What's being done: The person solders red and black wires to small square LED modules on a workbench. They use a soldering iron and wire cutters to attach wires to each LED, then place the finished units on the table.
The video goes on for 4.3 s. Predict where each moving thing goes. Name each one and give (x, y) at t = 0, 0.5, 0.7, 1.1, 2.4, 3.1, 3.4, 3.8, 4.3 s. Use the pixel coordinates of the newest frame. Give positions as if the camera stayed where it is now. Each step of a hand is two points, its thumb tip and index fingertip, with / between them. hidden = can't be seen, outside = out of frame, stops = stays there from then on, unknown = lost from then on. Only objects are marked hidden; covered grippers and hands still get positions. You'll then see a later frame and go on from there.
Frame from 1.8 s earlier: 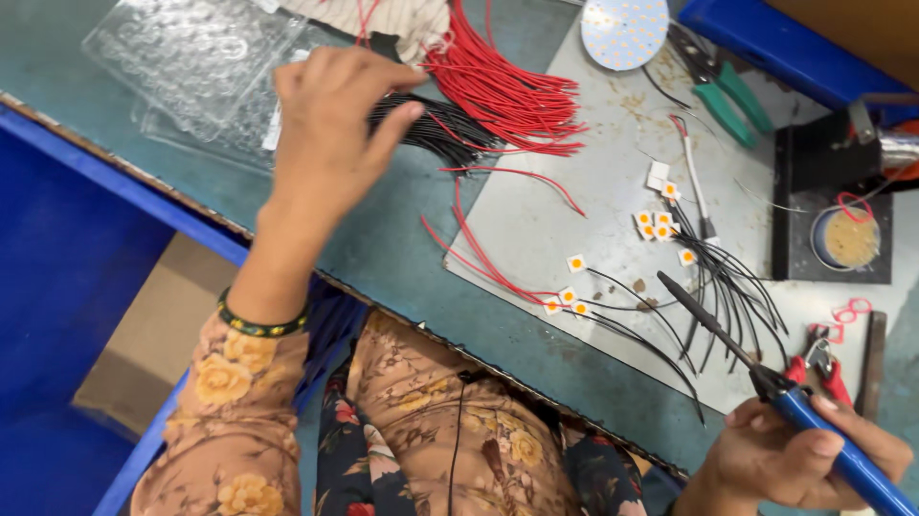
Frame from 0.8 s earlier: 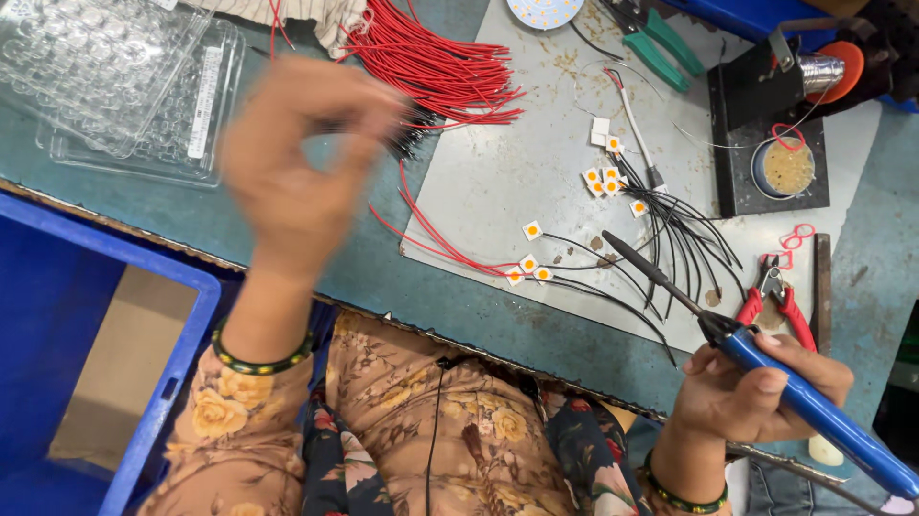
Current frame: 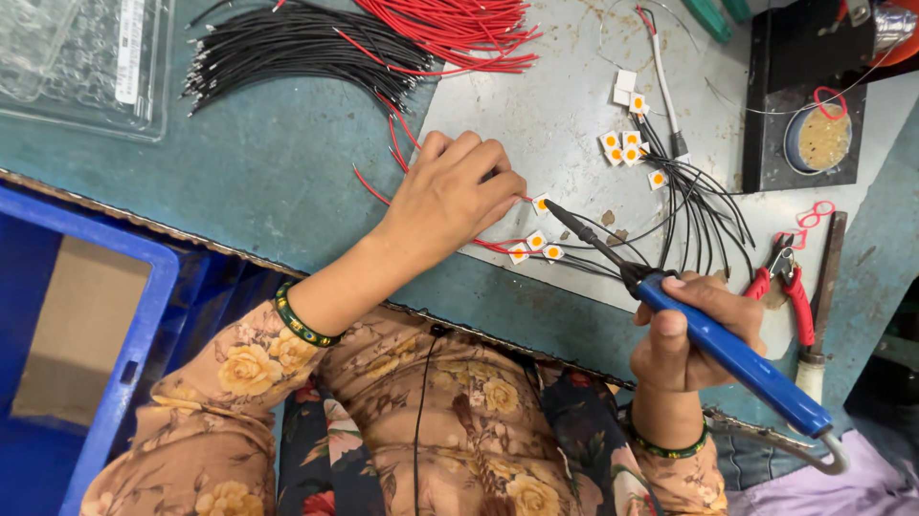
blue soldering iron: (663, 297) (648, 281) (647, 280) (643, 278) (626, 266) (758, 300) (849, 357) (870, 434) (873, 448)
square LED module with black lead: (541, 205) (541, 205) (541, 205) (541, 205) (541, 205) (535, 212) (585, 219) stops
left hand: (513, 204)/(513, 195) (513, 203)/(510, 194) (512, 203)/(509, 193) (513, 201)/(511, 193) (507, 196)/(509, 192) (510, 211)/(512, 199) (526, 216)/(530, 186) (638, 165)/(664, 133) (604, 150)/(623, 129)
right hand: (670, 321)/(692, 286) (658, 301)/(678, 275) (656, 298)/(675, 273) (653, 294)/(674, 270) (622, 263)/(648, 251) (796, 327)/(799, 299) (903, 391)/(887, 361) outside/(894, 438) (910, 472)/(902, 465)

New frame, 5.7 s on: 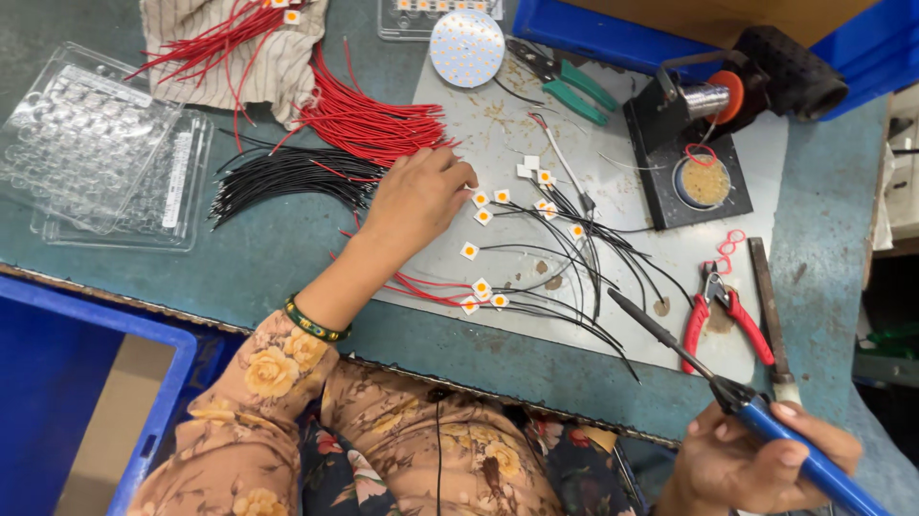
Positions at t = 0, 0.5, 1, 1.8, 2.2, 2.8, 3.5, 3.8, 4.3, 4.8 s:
blue soldering iron: (755, 413) (727, 384) (691, 362) (669, 345) (649, 345) (573, 326) (569, 315) (565, 315) (539, 320) (599, 319)
square LED module with black lead: (470, 251) (470, 251) (470, 251) (479, 264) (482, 271) (482, 271) (482, 271) (482, 271) (482, 271) (475, 271)
square LED module with black lead: (480, 198) (476, 220) stops
single red wire: hidden hidden (442, 248) (389, 229) (373, 235) (372, 242) (371, 243) (370, 245) stops
left hand: (465, 194)/(463, 183) (441, 192)/(431, 174) (447, 258)/(451, 237) (472, 280)/(468, 266) (451, 281)/(450, 274) (458, 280)/(449, 274) stops
right hand: (804, 440)/(783, 409) (769, 412)/(766, 379) (730, 387)/(725, 365) (701, 367)/(707, 344) (670, 364)/(685, 338) (575, 346)/(597, 312) (571, 337)/(593, 304) (566, 336)/(589, 304) (533, 324)/(551, 307) (612, 339)/(640, 307)

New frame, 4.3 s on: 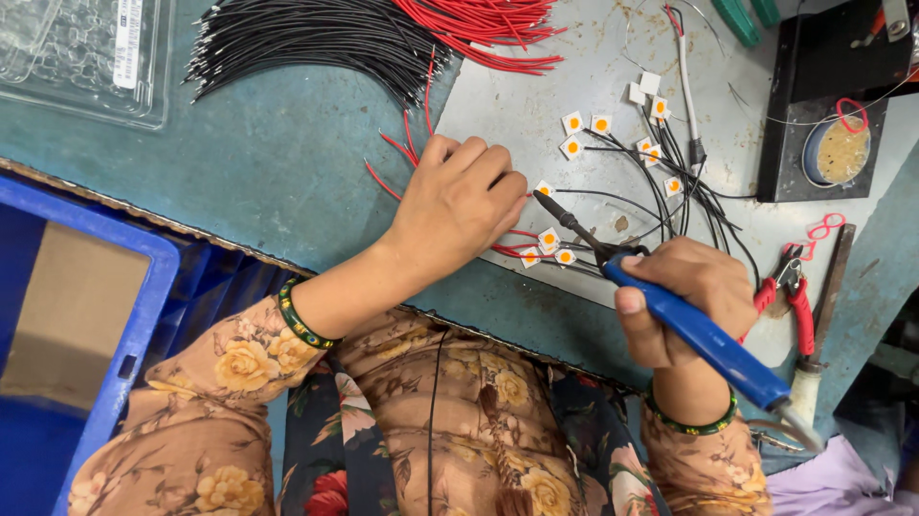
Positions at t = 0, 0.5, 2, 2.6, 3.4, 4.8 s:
blue soldering iron: (635, 280) (713, 296) (820, 365) (818, 371) (823, 362) (763, 328)
square LED module with black lead: (544, 189) (540, 192) (563, 202) stops
square LED module with black lead: (602, 125) (602, 125) (596, 107) (561, 124) stops
single red wire: (431, 132) (428, 134) (492, 195) (492, 195) (492, 195) hidden
left hand: (520, 200)/(512, 193) (517, 200)/(509, 192) (563, 115)/(586, 104) (519, 59)/(520, 33) outside (531, 182)/(535, 171)
right hand: (628, 283)/(652, 267) (741, 329)/(762, 291) (883, 404)/(865, 365) (877, 410)/(862, 370) (875, 402)/(859, 365) (799, 361)/(800, 327)

